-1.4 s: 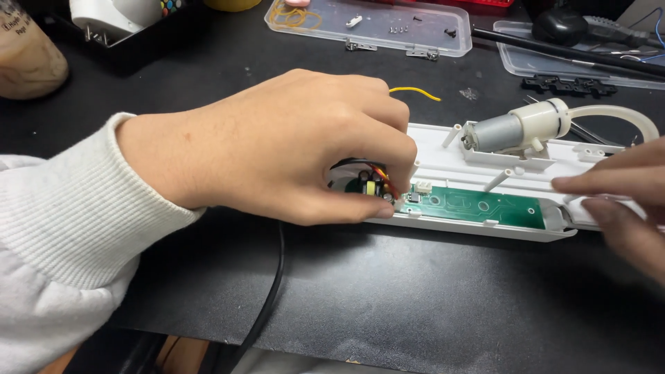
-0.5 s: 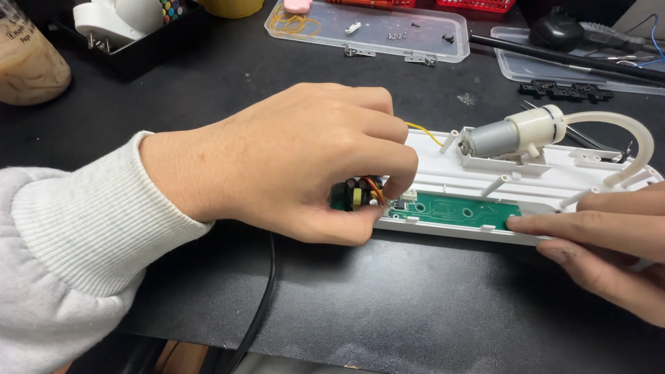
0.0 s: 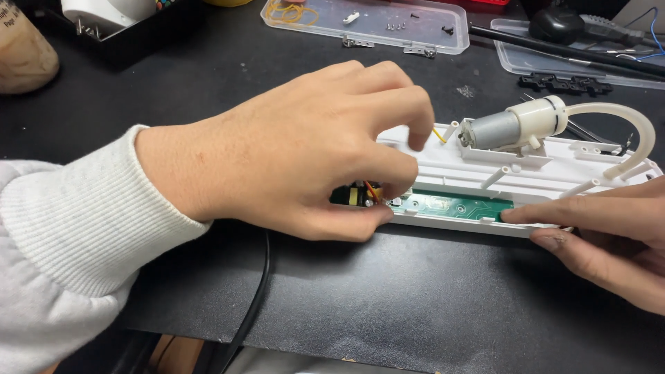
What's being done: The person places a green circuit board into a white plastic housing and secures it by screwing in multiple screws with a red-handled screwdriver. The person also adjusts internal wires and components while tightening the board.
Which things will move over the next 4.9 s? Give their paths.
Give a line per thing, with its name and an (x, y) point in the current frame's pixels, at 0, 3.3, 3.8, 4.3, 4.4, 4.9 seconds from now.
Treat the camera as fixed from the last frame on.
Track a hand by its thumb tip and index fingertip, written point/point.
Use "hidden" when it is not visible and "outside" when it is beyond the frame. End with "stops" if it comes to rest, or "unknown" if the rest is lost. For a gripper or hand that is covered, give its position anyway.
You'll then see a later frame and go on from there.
green circuit board: (428, 205) (470, 204) (469, 201) (473, 202) stops
red-handled screwdriver: hidden hidden hidden (573, 165) (574, 174) (568, 193)
left hand: (384, 208)/(376, 202) (435, 227)/(421, 211) (435, 213)/(416, 208) (435, 216)/(419, 206) stops

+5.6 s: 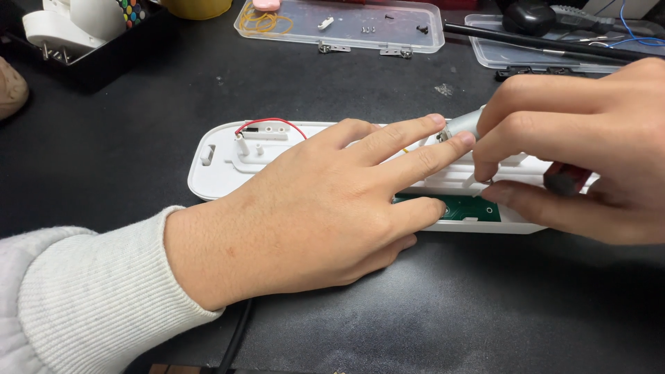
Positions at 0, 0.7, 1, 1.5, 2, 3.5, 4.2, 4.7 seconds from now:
red-handled screwdriver: (566, 179) (561, 206) (551, 207) (553, 206) (553, 207) (551, 212) (560, 206) (555, 203)
right hand: (488, 184)/(488, 177) (498, 193)/(491, 194) (515, 181)/(489, 195) (513, 182)/(494, 198) (511, 185)/(493, 191) (496, 190)/(516, 190) (501, 194)/(496, 198) (500, 195)/(495, 196)

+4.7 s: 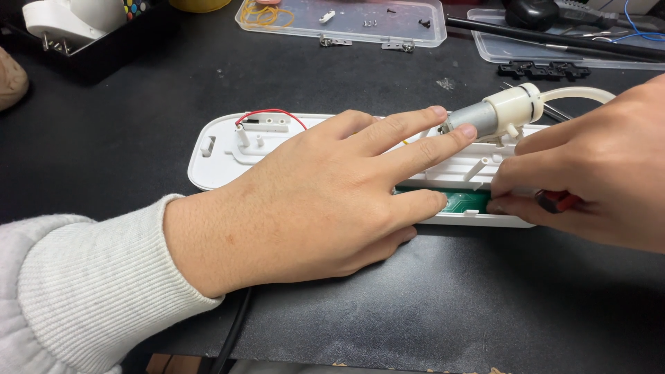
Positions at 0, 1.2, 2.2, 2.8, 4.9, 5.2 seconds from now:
red-handled screwdriver: (556, 201) (554, 209) (549, 207) (541, 209) hidden (620, 140)
right hand: (500, 192)/(496, 193) (507, 184)/(487, 189) (497, 191)/(503, 189) (486, 188)/(528, 186) unknown

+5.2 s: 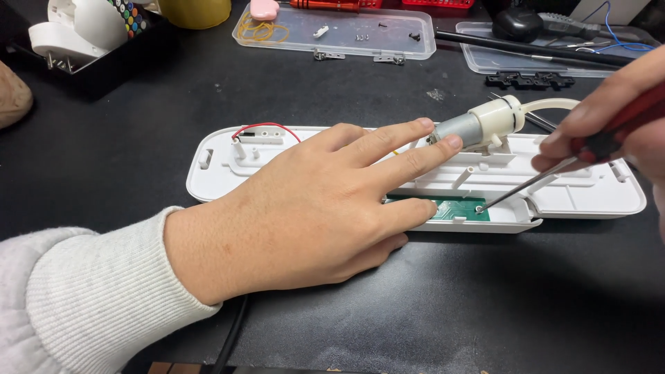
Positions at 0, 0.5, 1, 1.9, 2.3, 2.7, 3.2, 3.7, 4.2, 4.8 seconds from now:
red-handled screwdriver: (601, 145) (587, 138) (584, 137) (582, 143) (576, 144) (578, 142) (565, 142) (562, 139) (569, 131) (572, 108)
left hand: (407, 230)/(403, 214) (407, 231)/(405, 216) (406, 230)/(408, 216) (406, 231)/(406, 217) (405, 234)/(407, 217) (405, 235)/(408, 215) (405, 232)/(408, 214) (402, 235)/(408, 216) (403, 236)/(413, 217) (421, 224)/(415, 217)
right hand: (630, 126)/(575, 116) (627, 120)/(622, 44) (631, 119)/(631, 29) (634, 135)/(626, 35) (590, 141)/(558, 77) outside/(620, 2) (575, 149)/(631, 40) (580, 142)/(617, 35) (547, 160)/(615, 40) (590, 103)/(613, 5)

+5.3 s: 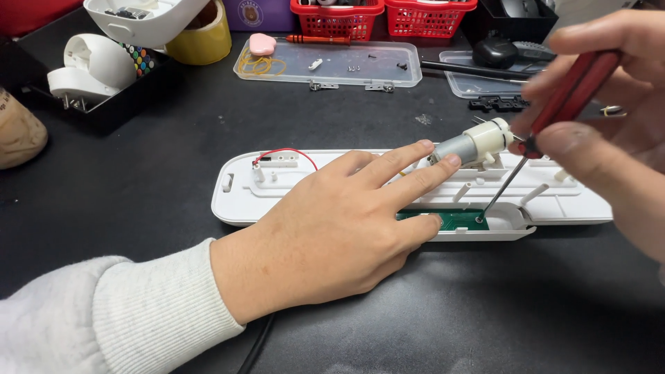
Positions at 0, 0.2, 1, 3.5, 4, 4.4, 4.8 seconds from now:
red-handled screwdriver: (547, 127) (550, 124) (544, 123) hidden hidden hidden (506, 94)
small silver screw: hidden hidden hidden hidden (363, 66) (389, 87) (435, 125)
left hand: (419, 239)/(413, 229) (419, 238)/(416, 228) (415, 241)/(416, 227) (414, 231)/(410, 222) (414, 235)/(413, 222) (415, 229)/(405, 227) (414, 219)/(382, 231)
right hand: (548, 126)/(562, 46) (564, 110)/(560, 46) (505, 146)/(531, 62) (370, 46)/(371, 42) (366, 66)/(369, 62) unknown

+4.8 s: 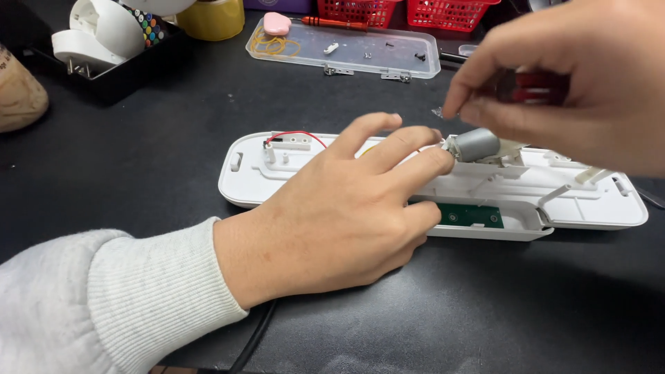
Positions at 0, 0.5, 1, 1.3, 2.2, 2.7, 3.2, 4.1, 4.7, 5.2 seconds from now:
green circuit board: (457, 215) (456, 214) (452, 215) (444, 214) stops
red-handled screwdriver: (535, 88) (504, 159) (497, 180) (493, 193) (481, 211) (483, 209) (474, 211) (475, 210) (483, 207) (483, 210)
left hand: (426, 214)/(392, 224) (421, 237)/(397, 218) (422, 238)/(401, 216) (422, 237)/(401, 218) (417, 237)/(404, 214) stops
right hand: (460, 104)/(454, 114) (461, 179)/(471, 183) (467, 190)/(475, 199) (471, 201)/(483, 215) (480, 190)/(504, 204) (528, 176)/(502, 202) (523, 174)/(493, 206) (490, 197)/(495, 207) (476, 201)/(491, 206) (483, 204)/(489, 207)

